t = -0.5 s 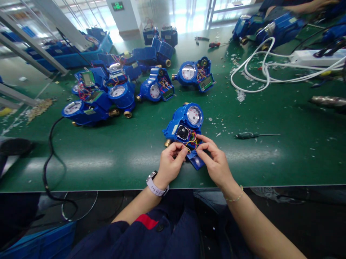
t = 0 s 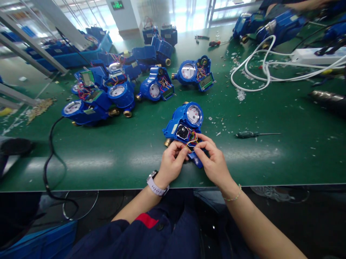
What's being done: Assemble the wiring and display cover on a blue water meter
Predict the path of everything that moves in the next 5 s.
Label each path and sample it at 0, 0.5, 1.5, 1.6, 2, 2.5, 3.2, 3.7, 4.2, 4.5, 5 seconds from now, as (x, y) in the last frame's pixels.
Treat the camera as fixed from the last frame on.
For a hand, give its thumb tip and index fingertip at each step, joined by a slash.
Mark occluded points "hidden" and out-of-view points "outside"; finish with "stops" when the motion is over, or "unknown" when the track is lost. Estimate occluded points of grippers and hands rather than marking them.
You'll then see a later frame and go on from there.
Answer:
right hand: (195, 149)/(194, 152) (200, 149)/(198, 147) (194, 156)/(191, 153) (192, 153)/(191, 153) (193, 153)/(191, 155) (197, 155)/(195, 156) (191, 151)/(190, 153) (195, 151)/(194, 154) (193, 151)/(191, 153) (197, 154)/(196, 152) (199, 153)/(196, 151)

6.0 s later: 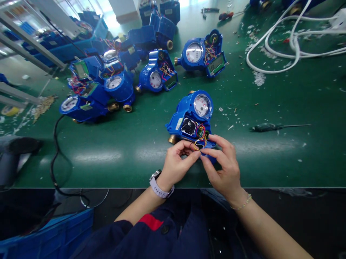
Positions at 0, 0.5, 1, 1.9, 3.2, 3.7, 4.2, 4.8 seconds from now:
left hand: (201, 152)/(197, 151) (200, 149)/(197, 151) (200, 150)/(197, 151) (196, 149)/(196, 152) (194, 149)/(193, 151) (194, 148)/(192, 151) (196, 148)/(192, 150) (197, 153)/(194, 154)

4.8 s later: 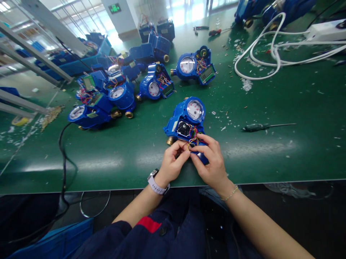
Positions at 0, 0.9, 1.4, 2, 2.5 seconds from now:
right hand: (194, 153)/(192, 151) (198, 152)/(194, 148) (197, 152)/(194, 152) (200, 150)/(199, 153) (206, 147)/(202, 150)

